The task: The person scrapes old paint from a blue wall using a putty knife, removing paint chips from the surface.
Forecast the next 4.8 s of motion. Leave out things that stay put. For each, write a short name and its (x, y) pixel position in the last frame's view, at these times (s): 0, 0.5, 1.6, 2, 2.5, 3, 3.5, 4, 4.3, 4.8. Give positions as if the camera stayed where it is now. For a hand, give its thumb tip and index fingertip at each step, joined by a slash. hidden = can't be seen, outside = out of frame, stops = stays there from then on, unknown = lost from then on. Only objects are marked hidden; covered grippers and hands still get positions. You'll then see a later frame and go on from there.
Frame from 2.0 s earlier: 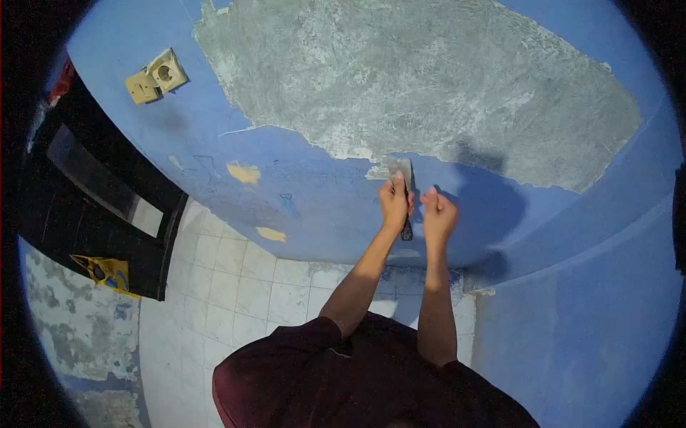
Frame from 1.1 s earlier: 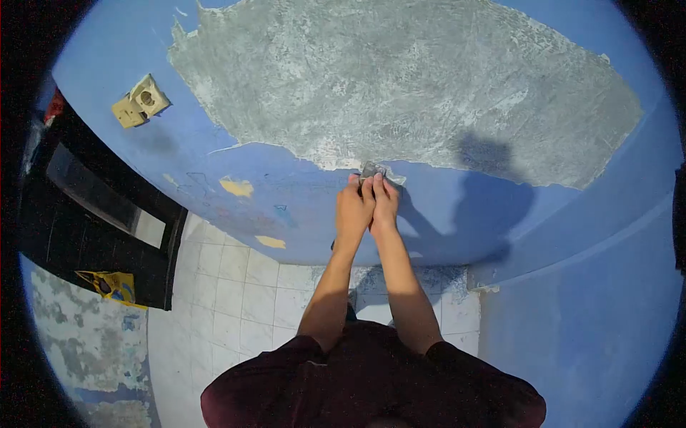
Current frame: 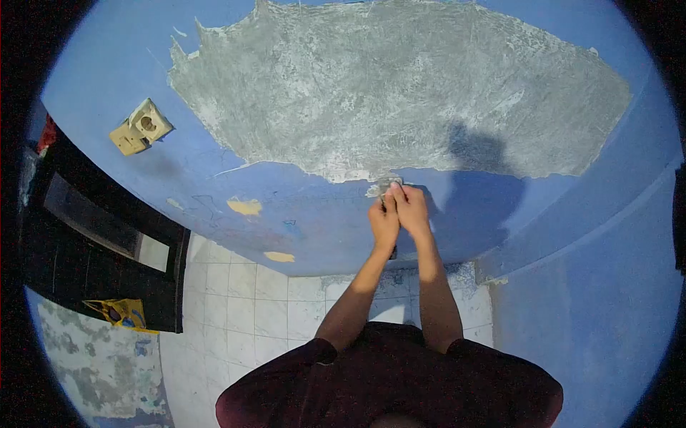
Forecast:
putty knife with black handle: (390, 213) (403, 207) (371, 206) (369, 205) (368, 207) (366, 205) (358, 197) (361, 202) (390, 213) (398, 209)
left hand: (390, 191)/(393, 204) (388, 183)/(401, 202) (384, 187)/(379, 191) (382, 186)/(372, 187) (381, 187)/(375, 190) (380, 182)/(372, 185) (381, 181)/(369, 182) (381, 187)/(373, 190) (393, 194)/(392, 200) (394, 186)/(399, 203)
right hand: (393, 184)/(396, 194) (431, 207)/(434, 212) (390, 179)/(374, 182) (389, 177)/(370, 180) (388, 179)/(376, 188) (389, 177)/(378, 185) (391, 174)/(369, 171) (411, 217)/(396, 226) (422, 223)/(410, 230) (441, 225)/(429, 231)

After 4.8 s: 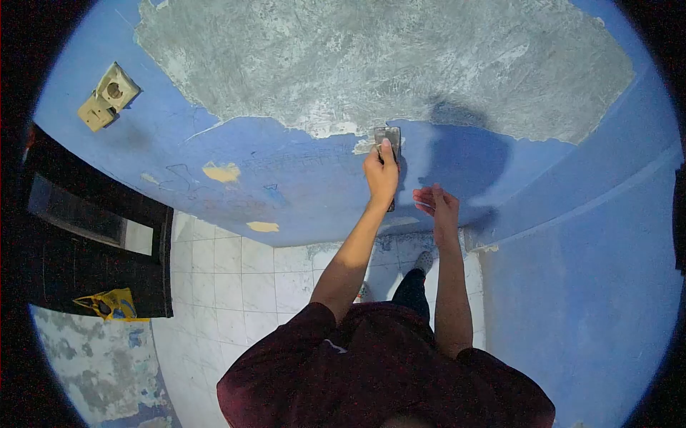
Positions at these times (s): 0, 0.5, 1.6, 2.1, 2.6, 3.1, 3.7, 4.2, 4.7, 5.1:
putty knife with black handle: (389, 166) (387, 180) (377, 171) (377, 168) (369, 169) (386, 172) (382, 174) (378, 171) (374, 171) (373, 168)
left hand: (385, 141)/(390, 159) (390, 160)/(392, 171) (380, 159)/(380, 164) (383, 159)/(382, 166) (377, 157)/(373, 162) (390, 160)/(393, 174) (384, 159)/(384, 172) (384, 158)/(380, 166) (384, 156)/(378, 162) (381, 154)/(373, 153)
right hand: (436, 183)/(423, 191) (415, 168)/(405, 170) (391, 147)/(375, 148) (393, 142)/(376, 147) (393, 141)/(373, 145) (450, 242)/(454, 233) (429, 244)/(428, 241) (396, 147)/(388, 147) stops

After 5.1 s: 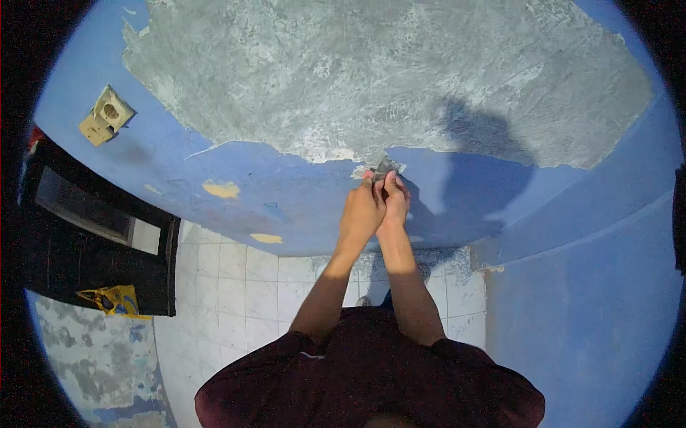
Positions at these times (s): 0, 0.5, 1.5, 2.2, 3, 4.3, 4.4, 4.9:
putty knife with black handle: (371, 196) (395, 202) (397, 199) (366, 194) (368, 192) (370, 197) (362, 194) (359, 192)
left hand: (379, 182)/(372, 179) (397, 188)/(401, 201) (391, 179)/(399, 196) (378, 184)/(374, 189) (379, 181)/(374, 188) (376, 181)/(376, 190) (370, 179)/(368, 186) (371, 179)/(364, 185)
right hand: (394, 170)/(388, 175) (424, 188)/(415, 195) (421, 187)/(414, 188) (391, 164)/(367, 173) (391, 160)/(371, 170) (388, 173)/(372, 175) (382, 167)/(363, 168) (383, 157)/(360, 167)

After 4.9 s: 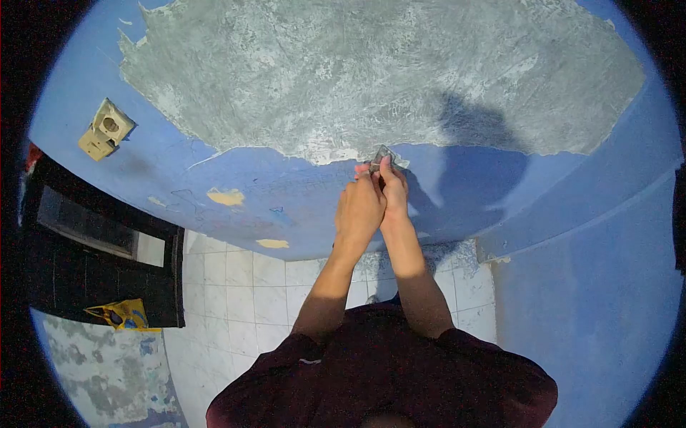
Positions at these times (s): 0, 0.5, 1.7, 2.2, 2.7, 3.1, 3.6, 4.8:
putty knife with black handle: (366, 190) (360, 191) (398, 191) (387, 189) (365, 193) (365, 190) (364, 190) (396, 187)
left hand: (377, 178)/(369, 183) (374, 174)/(366, 178) (398, 173)/(401, 191) (392, 174)/(390, 184) (377, 179)/(371, 182) (376, 175)/(370, 180) (377, 175)/(370, 178) (403, 170)/(399, 182)
right hand: (387, 155)/(365, 166) (388, 154)/(368, 163) (484, 194)/(469, 199) (436, 193)/(430, 192) (388, 161)/(369, 164) (389, 155)/(372, 164) (395, 152)/(372, 160) (459, 201)/(449, 206)

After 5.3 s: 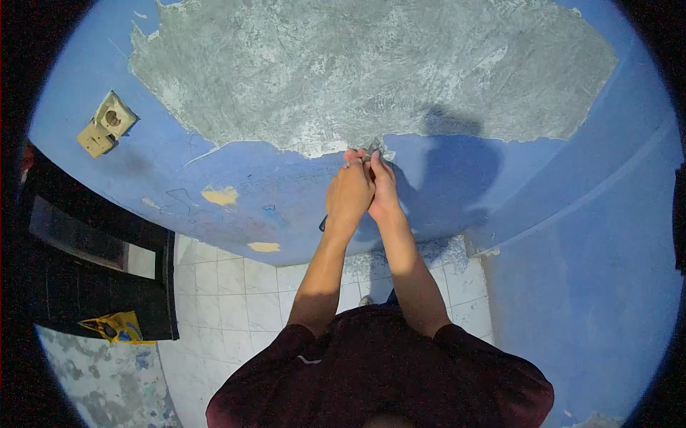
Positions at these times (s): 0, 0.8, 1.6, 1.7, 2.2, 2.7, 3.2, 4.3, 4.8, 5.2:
putty knife with black handle: (352, 183) (356, 179) (383, 183) (386, 182) (391, 182) (387, 181) (386, 177) (385, 198) (400, 184) (397, 183)
left hand: (366, 165)/(359, 172) (368, 166)/(361, 175) (388, 167)/(387, 182) (391, 165)/(390, 182) (391, 160)/(392, 182) (390, 161)/(390, 175) (389, 157)/(389, 171) (366, 174)/(382, 171) (369, 167)/(386, 160) (365, 162)/(385, 153)
right hand: (376, 151)/(359, 153) (383, 147)/(364, 152) (425, 181)/(419, 180) (459, 182)/(450, 175) (456, 203)/(463, 184) (459, 207)/(474, 186) (451, 200)/(460, 183) (368, 164)/(380, 172) (366, 158)/(374, 161) (366, 158)/(376, 161)

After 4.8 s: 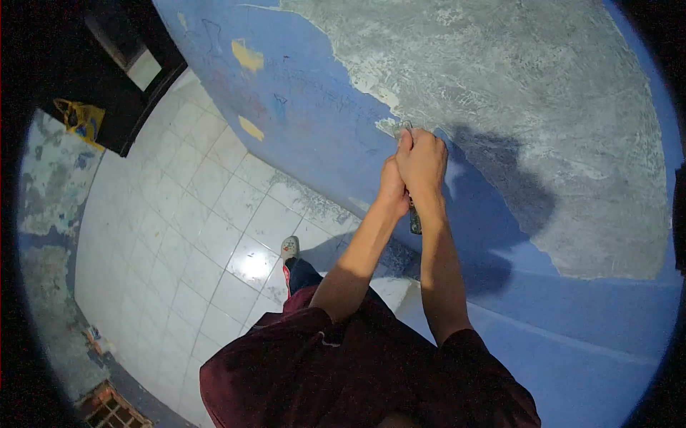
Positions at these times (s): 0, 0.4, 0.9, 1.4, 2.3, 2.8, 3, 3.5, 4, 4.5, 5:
putty knife with black handle: (412, 180) (410, 177) (411, 178) (411, 175) (413, 180) (418, 181) (419, 177) (418, 173) (418, 177) (404, 191) (430, 168)
left hand: (399, 141)/(419, 149) (401, 134)/(424, 144) (403, 137)/(424, 145) (402, 134)/(426, 142) (410, 143)/(418, 149) (403, 132)/(424, 140) (406, 134)/(420, 141) (409, 137)/(428, 139) (403, 137)/(432, 142) (383, 189)/(408, 197) (285, 333)/(285, 340)
right hand: (405, 132)/(409, 141) (404, 132)/(410, 143) (404, 130)/(410, 140) (404, 131)/(409, 140) (399, 127)/(408, 137) (406, 131)/(417, 138) (402, 124)/(413, 126) (399, 118)/(410, 118) (403, 136)/(414, 132) (416, 220)/(421, 210) (436, 188)/(439, 188)

